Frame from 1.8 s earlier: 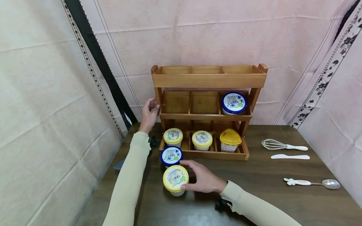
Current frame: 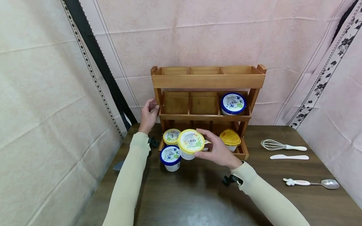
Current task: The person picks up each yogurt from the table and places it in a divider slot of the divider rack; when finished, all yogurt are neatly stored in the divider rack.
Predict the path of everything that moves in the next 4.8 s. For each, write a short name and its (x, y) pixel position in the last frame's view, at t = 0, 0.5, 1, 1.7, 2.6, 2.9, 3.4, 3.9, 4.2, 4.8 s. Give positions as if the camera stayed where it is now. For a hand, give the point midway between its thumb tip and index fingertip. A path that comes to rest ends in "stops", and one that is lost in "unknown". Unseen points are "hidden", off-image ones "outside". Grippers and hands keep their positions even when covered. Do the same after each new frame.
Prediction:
yogurt cup with yellow lid: (191, 144) (196, 127) (199, 112) (203, 100) stops
right hand: (194, 142) (199, 125) (202, 111) (204, 100) (204, 104) (205, 105) (208, 110) (202, 123) (194, 131) (183, 141)

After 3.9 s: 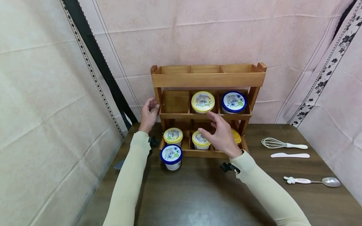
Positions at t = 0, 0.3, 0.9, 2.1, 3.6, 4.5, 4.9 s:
yogurt cup with blue lid: (171, 157) (171, 157) (171, 157) (172, 157) (176, 136) (175, 115) (172, 104)
right hand: (202, 122) (194, 131) (183, 140) (172, 154) (177, 134) (177, 114) (174, 104)

